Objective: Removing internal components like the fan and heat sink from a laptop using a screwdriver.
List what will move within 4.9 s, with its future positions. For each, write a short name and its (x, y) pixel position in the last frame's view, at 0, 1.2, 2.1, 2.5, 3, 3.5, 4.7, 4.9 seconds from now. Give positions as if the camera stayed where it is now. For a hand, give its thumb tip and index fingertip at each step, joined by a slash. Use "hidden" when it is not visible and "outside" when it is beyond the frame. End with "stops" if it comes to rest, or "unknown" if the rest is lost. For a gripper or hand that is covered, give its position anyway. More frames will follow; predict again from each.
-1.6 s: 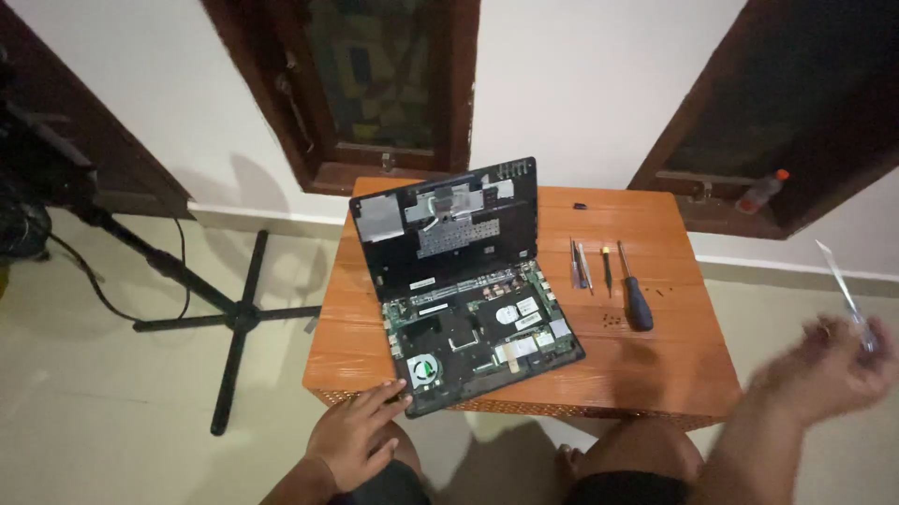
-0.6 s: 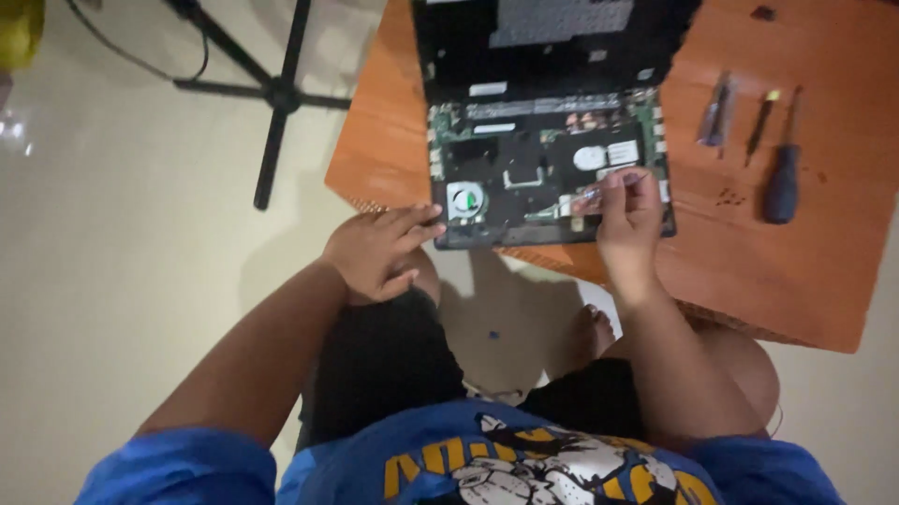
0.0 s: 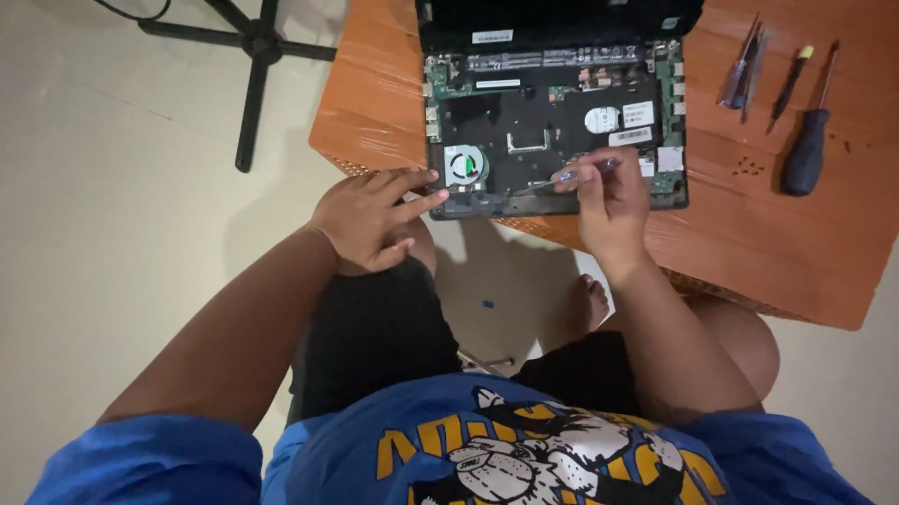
small screwdriver with clear purple handle: (559, 180) (565, 154) (570, 149) (586, 94) stops
black plastic motherboard cover sheet: (506, 132) (503, 110) (508, 126) (513, 51) (517, 40) (507, 47) stops
right hand: (587, 165)/(584, 163) (570, 173)/(572, 163) (586, 156)/(581, 141) (612, 118)/(610, 98) (611, 115)/(615, 90) stops

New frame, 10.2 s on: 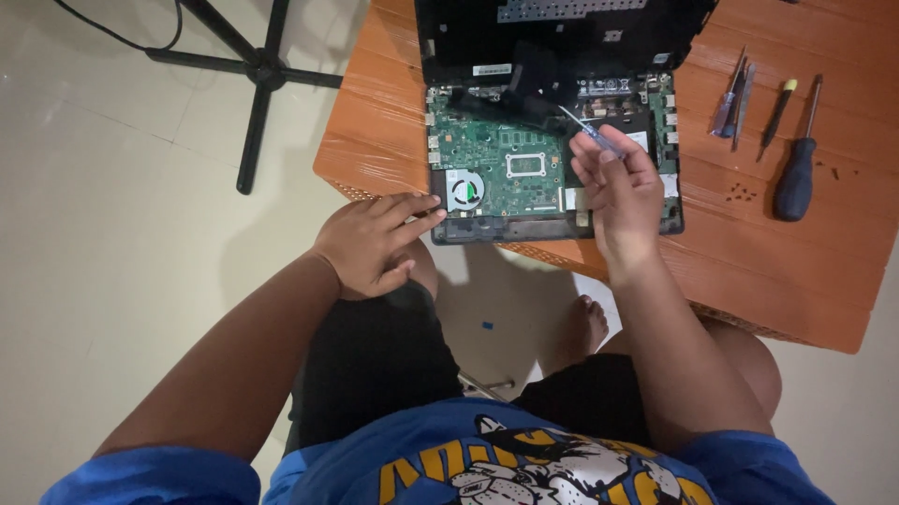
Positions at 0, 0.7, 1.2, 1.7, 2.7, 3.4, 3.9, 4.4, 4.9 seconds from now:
small screwdriver with clear purple handle: (587, 129) (586, 130) (578, 132) (577, 153) (587, 156) (609, 153) (615, 152) (609, 142) (610, 130)
black plastic motherboard cover sheet: (520, 91) (511, 99) (498, 132) (502, 152) (504, 157) (505, 151) (503, 148) (500, 134) (512, 88)
right hand: (606, 157)/(607, 130) (606, 156)/(605, 127) (617, 148)/(605, 129) (629, 146)/(606, 137) (646, 147)/(620, 146) (673, 144)/(638, 150) (676, 143)/(640, 149) (657, 144)/(638, 151) (640, 142)/(637, 145)

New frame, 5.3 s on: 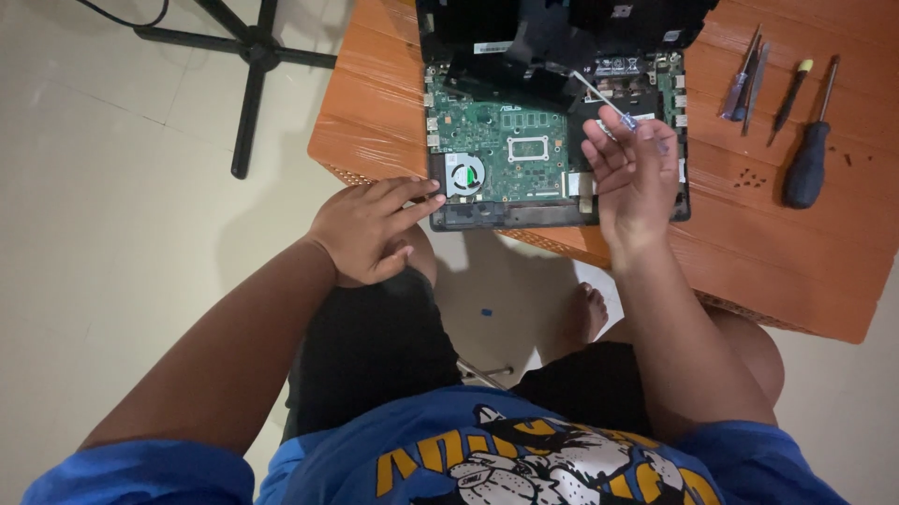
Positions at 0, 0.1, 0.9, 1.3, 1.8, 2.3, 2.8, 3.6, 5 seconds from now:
small screwdriver with clear purple handle: (618, 114) (618, 113) (619, 114) (620, 118) (621, 118) (625, 119) (626, 129) (554, 182) (539, 177)
black plastic motherboard cover sheet: (517, 67) (517, 67) (517, 69) (518, 75) (520, 77) (520, 83) (503, 120) (506, 139) (506, 139)
right hand: (648, 126)/(648, 126) (647, 126)/(648, 126) (649, 127)/(650, 126) (650, 129)/(650, 128) (649, 129)/(650, 129) (659, 129)/(655, 134) (672, 132)/(655, 146) (572, 173)/(572, 169) (549, 178)/(557, 171)

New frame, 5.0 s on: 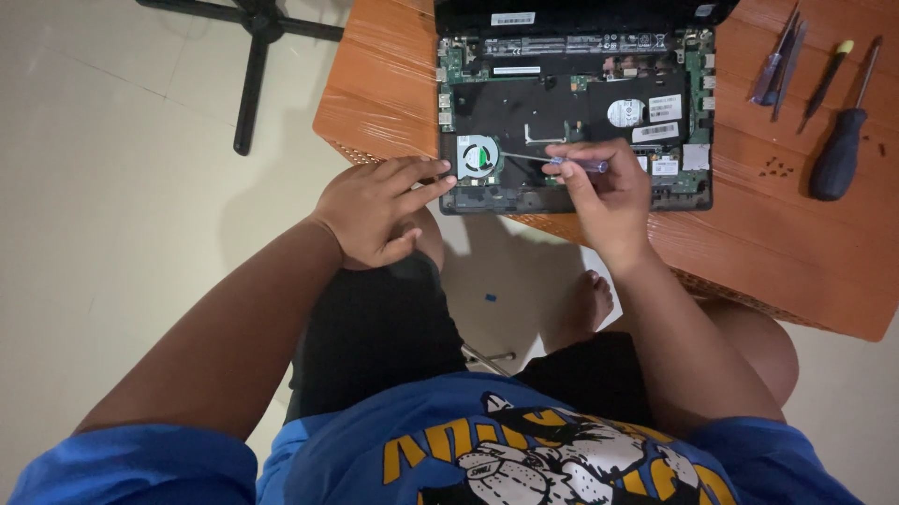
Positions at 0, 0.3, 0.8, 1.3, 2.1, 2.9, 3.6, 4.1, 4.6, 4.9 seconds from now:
small screwdriver with clear purple handle: (555, 160) (555, 159) (555, 160) (552, 161) (601, 161) (609, 117) (642, 100) stops
black plastic motherboard cover sheet: (523, 118) (523, 118) (523, 118) (523, 118) (523, 118) (516, 107) (539, 47) (552, 43) stops
right hand: (566, 161)/(574, 154) (571, 159)/(573, 153) (572, 159)/(575, 153) (563, 165)/(566, 152) (626, 137)/(597, 152) (630, 128)/(622, 110) (658, 114)/(661, 90) (646, 114)/(647, 94) stops

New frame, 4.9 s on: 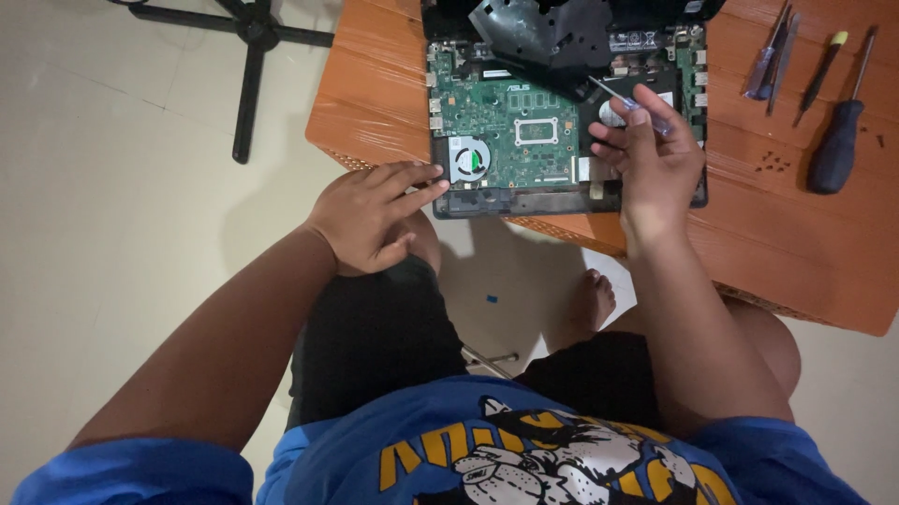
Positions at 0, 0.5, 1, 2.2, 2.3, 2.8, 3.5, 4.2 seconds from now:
black plastic motherboard cover sheet: (542, 42) (540, 44) (534, 37) (533, 44) (535, 44) (536, 49) (537, 60) (536, 61)

